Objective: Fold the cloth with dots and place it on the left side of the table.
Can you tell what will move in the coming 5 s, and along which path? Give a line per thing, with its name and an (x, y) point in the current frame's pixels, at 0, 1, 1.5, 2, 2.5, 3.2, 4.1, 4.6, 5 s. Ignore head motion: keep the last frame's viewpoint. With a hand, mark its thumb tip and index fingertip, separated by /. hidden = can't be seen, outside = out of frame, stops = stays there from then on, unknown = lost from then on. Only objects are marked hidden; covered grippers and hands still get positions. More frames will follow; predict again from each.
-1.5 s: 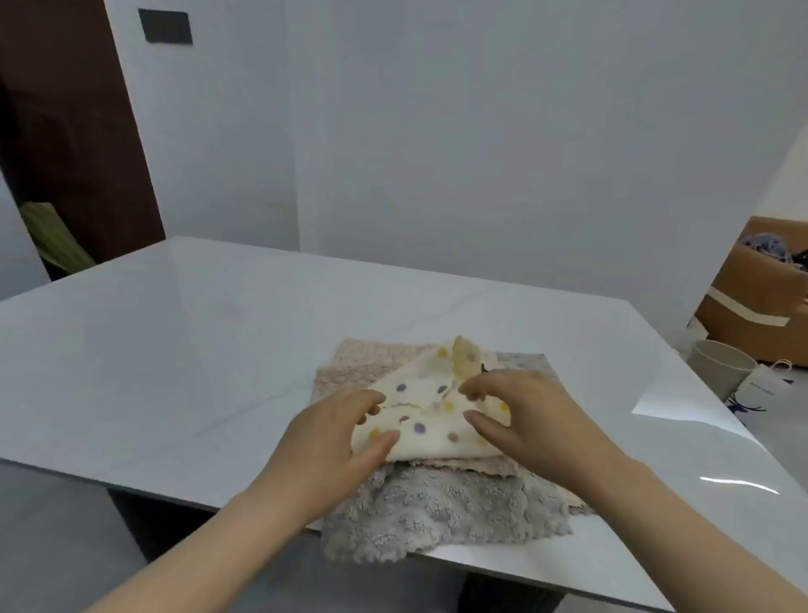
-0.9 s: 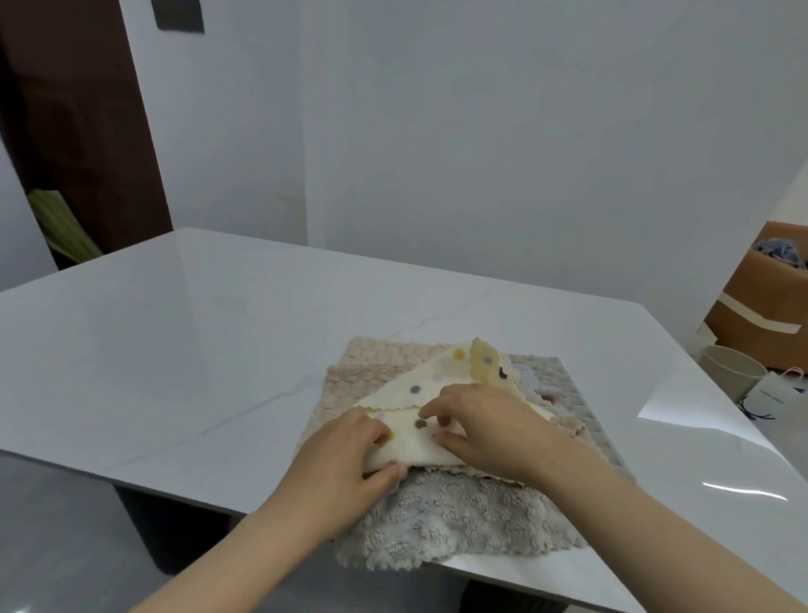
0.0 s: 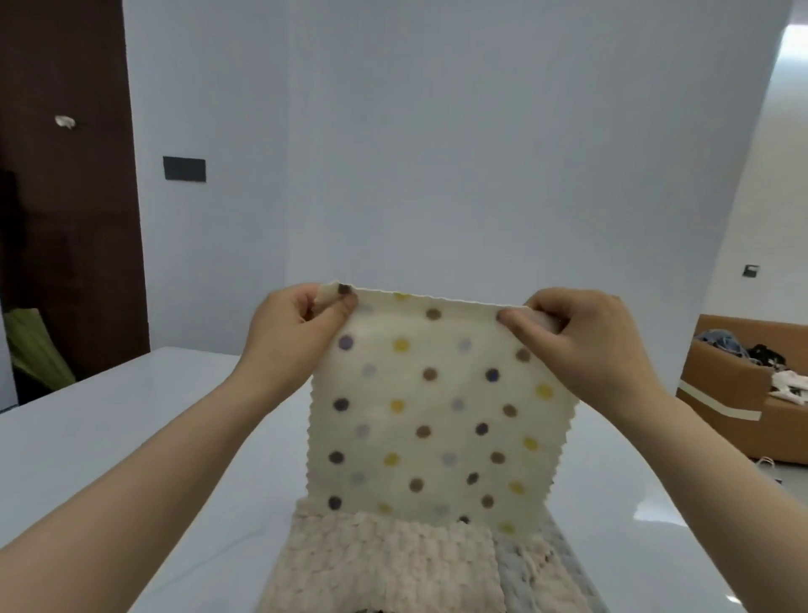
cream cloth with dots: (436, 407) (404, 484) (389, 481) (389, 491) (388, 490) (358, 449) (369, 440) (312, 440) (212, 456)
left hand: (350, 293)/(319, 334) (373, 367)/(377, 384) (376, 383)/(385, 382) (387, 391)/(401, 390) (390, 390)/(400, 385) (330, 344)/(341, 349) (314, 336)/(325, 341) (262, 352)/(274, 354) (164, 363)/(178, 364)
right hand: (510, 310)/(527, 339) (451, 410)/(429, 410) (412, 386)/(416, 407) (405, 384)/(409, 407) (401, 379)/(405, 401) (431, 376)/(440, 394) (444, 348)/(438, 337) (379, 369)/(374, 366) (291, 360)/(287, 365)

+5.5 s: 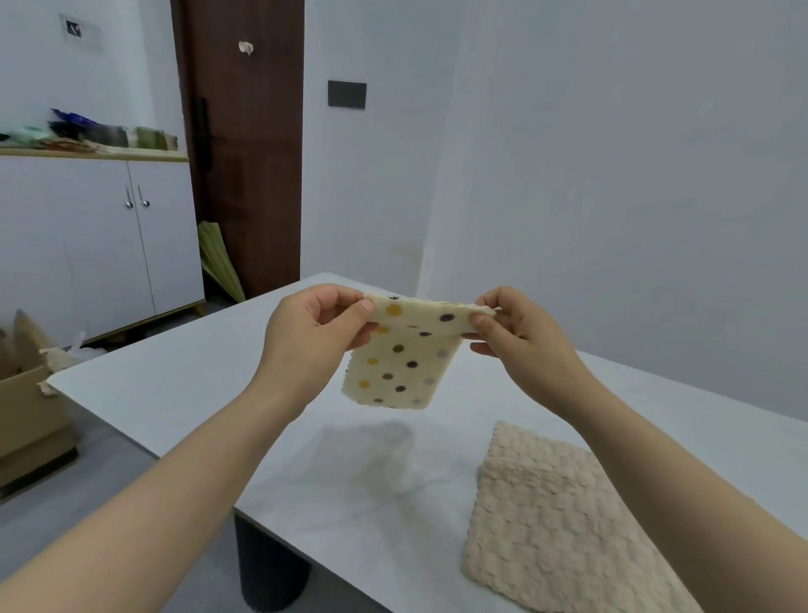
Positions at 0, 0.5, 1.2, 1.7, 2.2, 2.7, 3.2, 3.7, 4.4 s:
cream cloth with dots: (404, 351) (405, 501) (397, 537) (433, 476) (447, 532) (466, 567) (492, 588) (507, 575) (507, 574)
left hand: (365, 301)/(372, 303) (365, 454)/(371, 462) (341, 499)/(348, 507) (403, 424)/(407, 426) (538, 563)/(548, 582) outside (407, 588)/(420, 571) (367, 599)/outside (362, 604)/outside
right hand: (478, 313)/(472, 322) (478, 462)/(474, 477) (443, 555)/(426, 547) (495, 457)/(483, 448) (567, 517)/(568, 527) (574, 557)/(570, 508) (565, 552)/(546, 516) (402, 575)/(398, 552) (403, 593)/(413, 609)

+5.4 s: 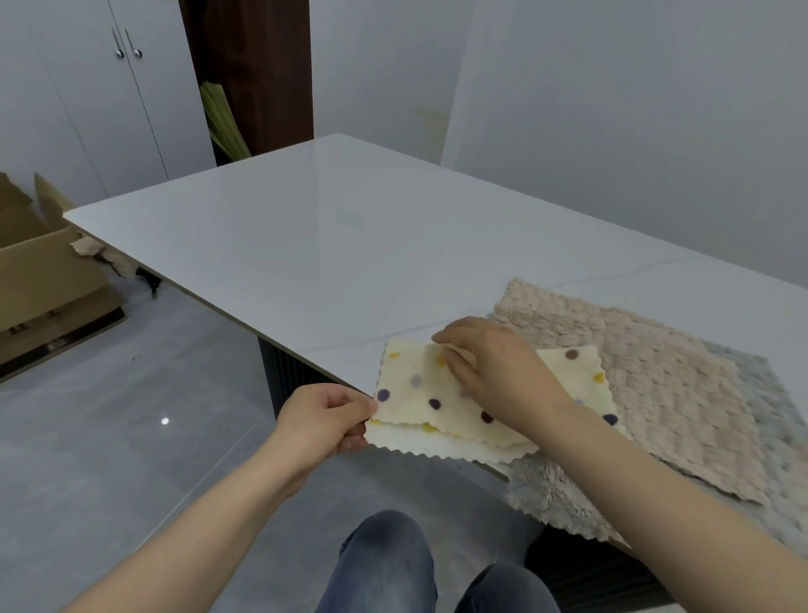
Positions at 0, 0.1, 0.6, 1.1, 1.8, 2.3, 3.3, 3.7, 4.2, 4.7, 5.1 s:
cream cloth with dots: (486, 402) (488, 399) (474, 406) (477, 386) (470, 374) (475, 374) (485, 372) (457, 377) (415, 384) stops
left hand: (375, 403)/(378, 416) (375, 403)/(378, 413) (408, 342)/(391, 327) (404, 324)/(390, 327) (411, 349)/(418, 335) (425, 377)/(434, 336) (472, 435)/(494, 388) (371, 339)/(386, 335) (356, 360)/(366, 374) (390, 362)/(362, 389) (369, 365)/(363, 383)
right hand: (449, 345)/(435, 338) (447, 361)/(435, 358) (485, 353)/(478, 312) (525, 355)/(553, 361) (445, 402)/(438, 369) (460, 406)/(455, 412) (552, 339)/(559, 348) (512, 307)/(512, 315) (401, 349)/(402, 356) (481, 356)/(466, 352) (460, 362)/(461, 356)

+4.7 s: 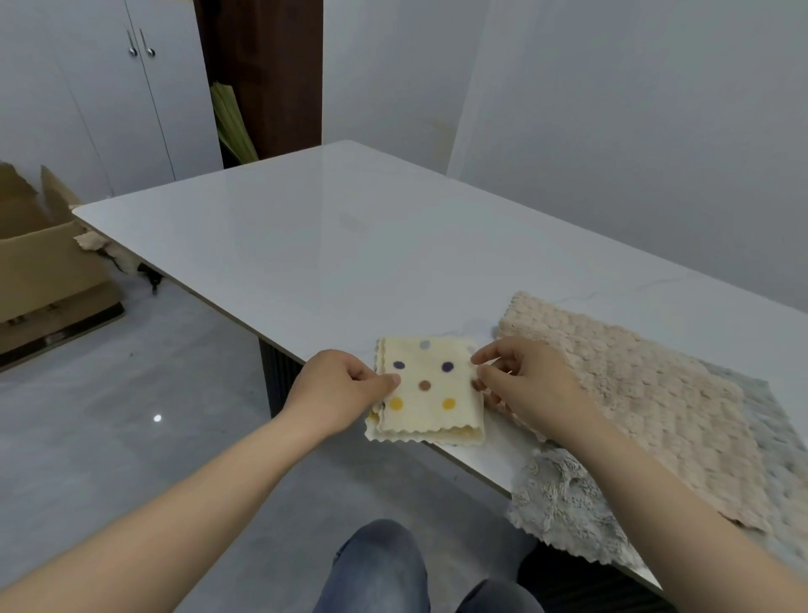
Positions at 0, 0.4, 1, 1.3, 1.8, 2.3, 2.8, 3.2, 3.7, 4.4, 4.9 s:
cream cloth with dots: (427, 388) (421, 389) (420, 388) (423, 391) (428, 405) (423, 414) (347, 316) (297, 232) (295, 191) (304, 182) (303, 178)
left hand: (397, 372)/(367, 398) (375, 375)/(369, 392) (386, 391)/(370, 421) (386, 397)/(367, 421) (395, 400)/(393, 425) (384, 430)/(376, 442) (298, 316)/(309, 321) (258, 225)/(266, 228) (261, 183)/(265, 178) (282, 176)/(278, 172) (276, 172)/(272, 168)
right hand: (487, 370)/(472, 365) (466, 375)/(467, 369) (468, 394)/(447, 351) (458, 417)/(444, 364) (478, 387)/(489, 389) (461, 417)/(480, 407) (402, 300)/(424, 273) (333, 230)/(326, 216) (305, 200)/(316, 168) (320, 182)/(332, 168) (320, 177)/(335, 163)

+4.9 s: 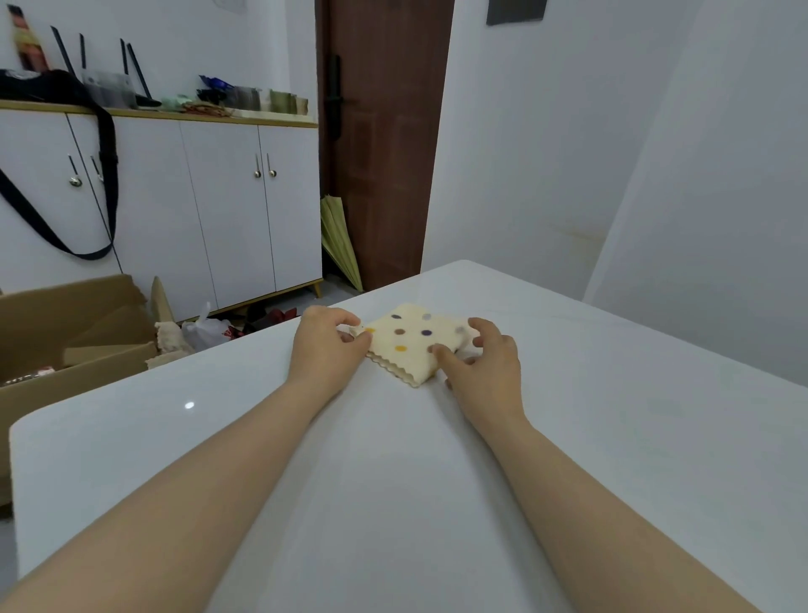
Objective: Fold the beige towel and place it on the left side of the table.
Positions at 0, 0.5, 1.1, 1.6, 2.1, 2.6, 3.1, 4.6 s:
left hand: (366, 331)/(361, 323) (413, 469)/(410, 435) unknown
right hand: (438, 345)/(463, 318) (599, 488)/(590, 443) unknown

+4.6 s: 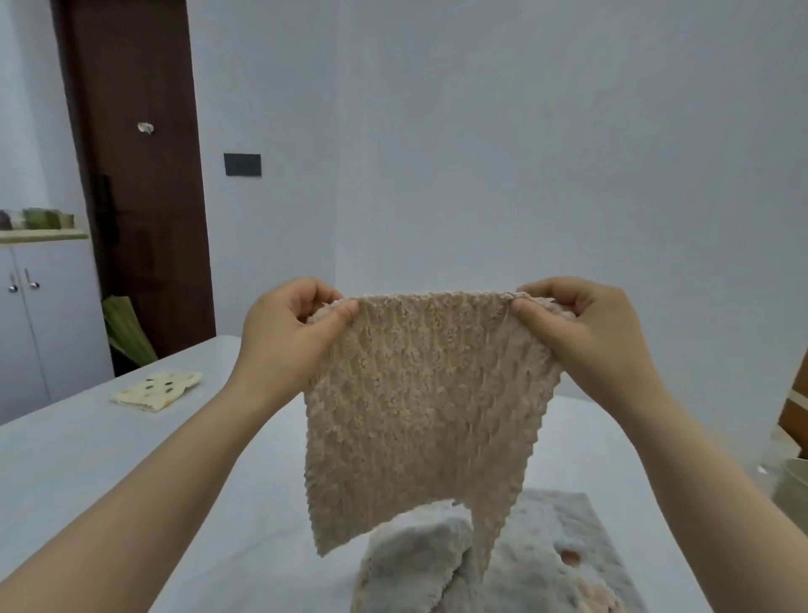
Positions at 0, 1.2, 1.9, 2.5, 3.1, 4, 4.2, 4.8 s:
beige textured towel: (423, 404) (435, 503) (432, 509) (429, 508) (423, 512) (419, 454) (417, 450) (388, 462)
left hand: (357, 297)/(349, 314) (399, 372)/(413, 371) (425, 395)/(438, 388) (429, 409)/(439, 384) (404, 385)/(424, 379) (330, 314)/(351, 312) (326, 313)/(349, 312) (354, 311)/(359, 312)
right hand: (514, 300)/(510, 303) (490, 388)/(482, 395) (450, 399)/(458, 404) (443, 393)/(450, 400) (435, 405)/(446, 410) (482, 332)/(490, 338) (478, 325)/(483, 308) (489, 329)/(486, 321)

